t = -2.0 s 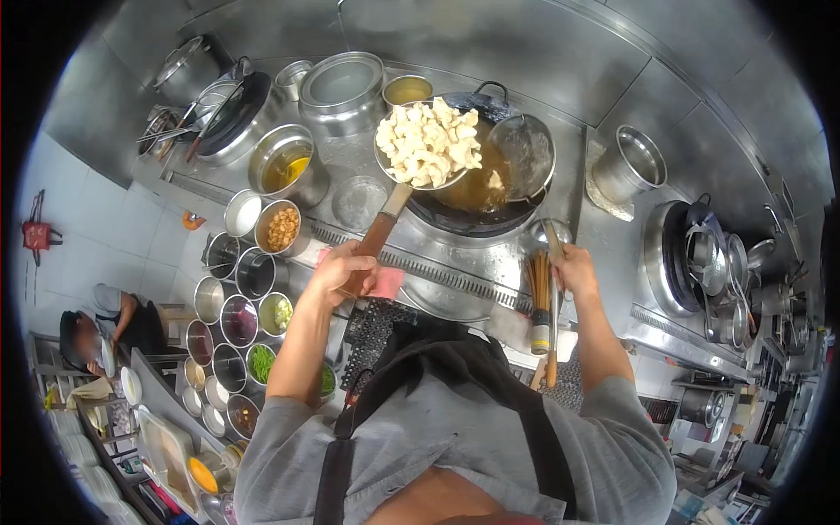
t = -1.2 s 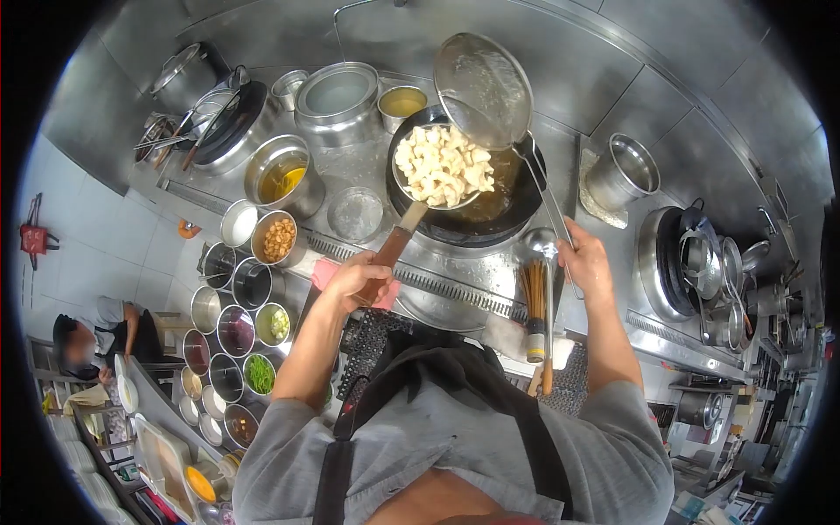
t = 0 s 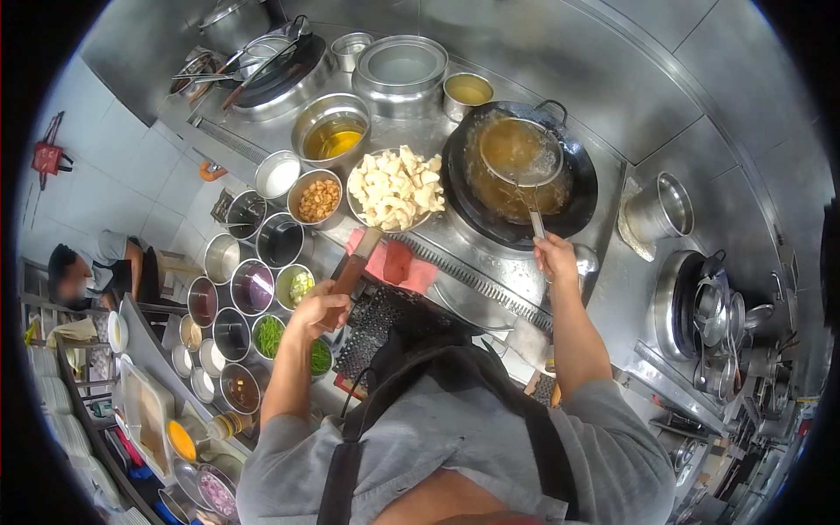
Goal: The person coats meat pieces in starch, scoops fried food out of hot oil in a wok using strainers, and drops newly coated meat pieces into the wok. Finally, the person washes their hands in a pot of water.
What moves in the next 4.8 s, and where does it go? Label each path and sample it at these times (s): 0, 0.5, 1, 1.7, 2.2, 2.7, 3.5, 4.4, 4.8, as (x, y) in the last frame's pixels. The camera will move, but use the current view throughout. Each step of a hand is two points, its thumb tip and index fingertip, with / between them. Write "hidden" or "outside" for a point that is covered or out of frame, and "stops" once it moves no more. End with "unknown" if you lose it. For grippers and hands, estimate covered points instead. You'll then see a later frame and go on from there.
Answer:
metal fine-mesh skimmer: (521, 154) (524, 143) (586, 163) (536, 192) (531, 163) (645, 167) (650, 172) (612, 156) (610, 155)
left hand: (347, 297)/(345, 292) (347, 277)/(348, 273) (347, 273)/(350, 268) (384, 322)/(385, 326) (487, 341)/(491, 341) (502, 334)/(507, 329) (498, 342)/(500, 337) (503, 339)/(504, 338) (460, 321)/(457, 320)
right hand: (537, 239)/(535, 237) (549, 252)/(548, 244) (592, 272)/(595, 265) (565, 298)/(564, 288) (572, 264)/(568, 251) (645, 267)/(648, 254) (649, 275)/(652, 263) (631, 262)/(635, 246) (629, 257)/(632, 241)

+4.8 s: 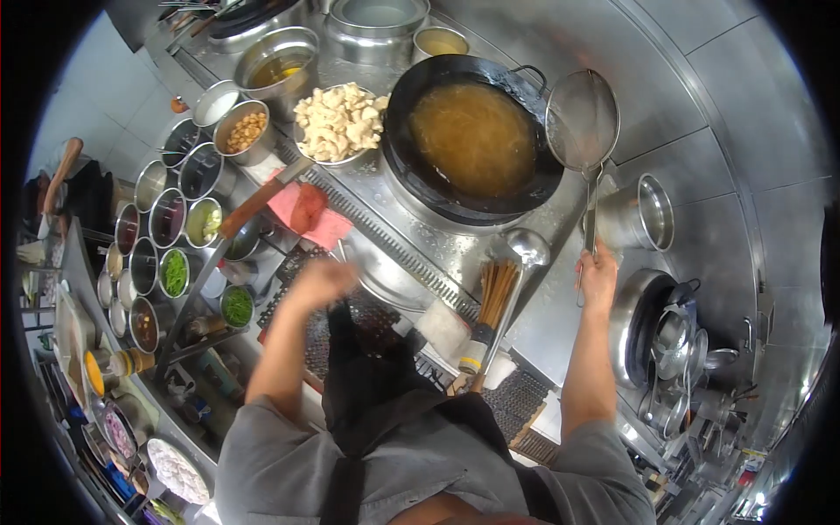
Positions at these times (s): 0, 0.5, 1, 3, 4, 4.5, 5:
metal fine-mesh skimmer: (583, 122) (551, 133) (549, 129) (531, 88) (502, 106) (631, 133) (617, 136)
left hand: (352, 287)/(351, 286) (253, 216)/(247, 205) (259, 218)/(253, 211) (289, 334)/(290, 333) (421, 187)/(419, 208) (269, 332)/(267, 339) (274, 356)/(274, 362)
right hand: (585, 253)/(593, 234) (558, 254)/(566, 237) (560, 254)/(568, 235) (534, 224)/(531, 208) (502, 205)/(499, 200) (598, 246)/(605, 231) (596, 268)/(602, 249)

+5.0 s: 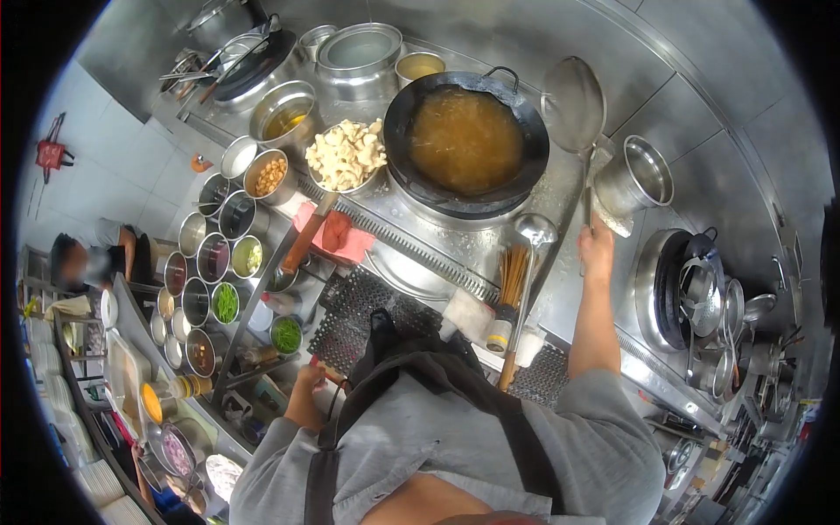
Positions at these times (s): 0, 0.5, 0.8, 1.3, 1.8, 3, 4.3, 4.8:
metal fine-mesh skimmer: (574, 106) (467, 150) (430, 143) (496, 96) (494, 118) (583, 129) (495, 116) (600, 162)
right hand: (586, 228)/(589, 210) (520, 242)/(516, 238) (486, 240)/(480, 234) (526, 206)/(523, 192) (515, 207)/(512, 202) (589, 233)/(593, 216) (519, 217)/(515, 205) (600, 241)/(602, 229)

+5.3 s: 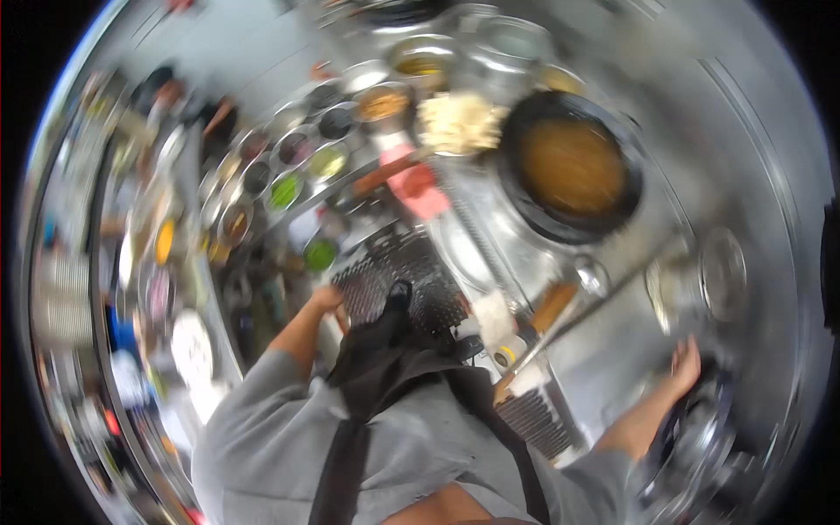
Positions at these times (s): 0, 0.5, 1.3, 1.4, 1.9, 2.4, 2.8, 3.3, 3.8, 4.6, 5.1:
white plate of starch-coated meat: (193, 350) (193, 350) (249, 353) (249, 352) (276, 327) (377, 264) (438, 246) (444, 241) (446, 249) stops
starch-coated meat pieces: hidden hidden hidden hidden hidden hidden hidden hidden (478, 226) (501, 191) (553, 125)
left hand: (340, 301)/(334, 300) (380, 276)/(380, 280) (252, 418)/(250, 417) (254, 419)/(252, 418) (237, 374)/(238, 376) (340, 227)/(348, 235) (404, 182)/(399, 192) (456, 199)/(448, 202) (466, 222)/(469, 215) (479, 193)/(495, 183) (549, 120)/(548, 112)
right hand: (691, 343)/(691, 339) (530, 255)/(530, 244) (279, 353)/(278, 351) (279, 351)/(276, 347) (318, 311)/(313, 312) (452, 260)/(442, 255) (454, 304)/(454, 293) (439, 301)/(448, 296) stops

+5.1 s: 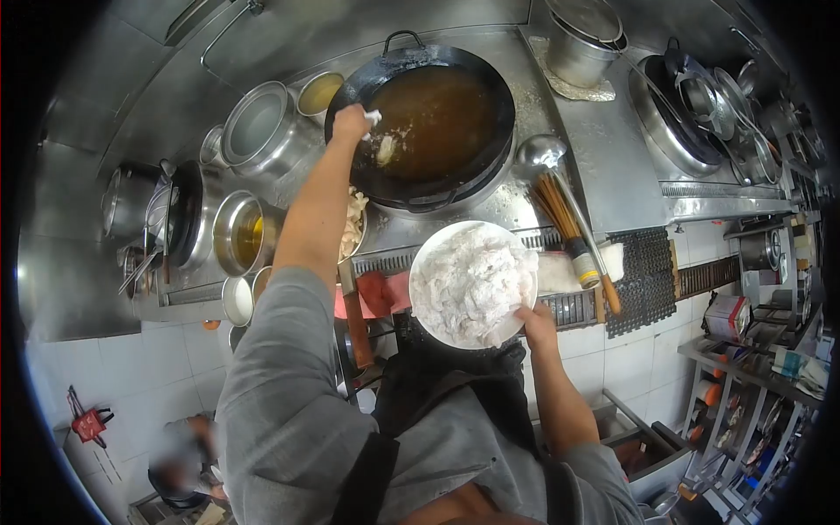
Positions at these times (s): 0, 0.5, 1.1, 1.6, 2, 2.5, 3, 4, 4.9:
starch-coated meat pieces: (374, 119) (392, 128) (392, 128) (392, 128) hidden hidden hidden hidden hidden
starch-coated meat pieces: hidden hidden (465, 275) (466, 255) (455, 230) (391, 162) (417, 170) hidden hidden
starch-coated meat pieces: hidden hidden hidden hidden hidden hidden hidden (481, 271) (478, 248)
left hand: (372, 121)/(362, 118) (449, 217)/(455, 190) (465, 283)/(465, 254) (465, 263)/(469, 239) (454, 235)/(451, 218) (383, 149)/(378, 136) (487, 282)/(499, 260) (472, 274)/(468, 249) (471, 251)/(470, 242)

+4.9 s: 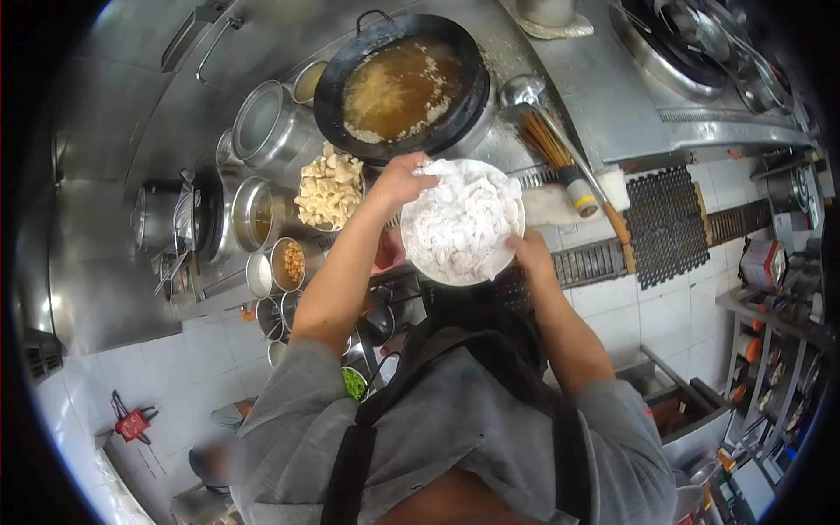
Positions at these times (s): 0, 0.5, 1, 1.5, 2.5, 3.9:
starch-coated meat pieces: (432, 171) (428, 84) (428, 84) hidden hidden hidden
starch-coated meat pieces: hidden hidden hidden hidden (441, 200) (347, 96)
left hand: (437, 180)/(437, 173) (430, 85)/(428, 82) outside (473, 214)/(484, 182) (442, 220)/(444, 194) (344, 85)/(334, 68)

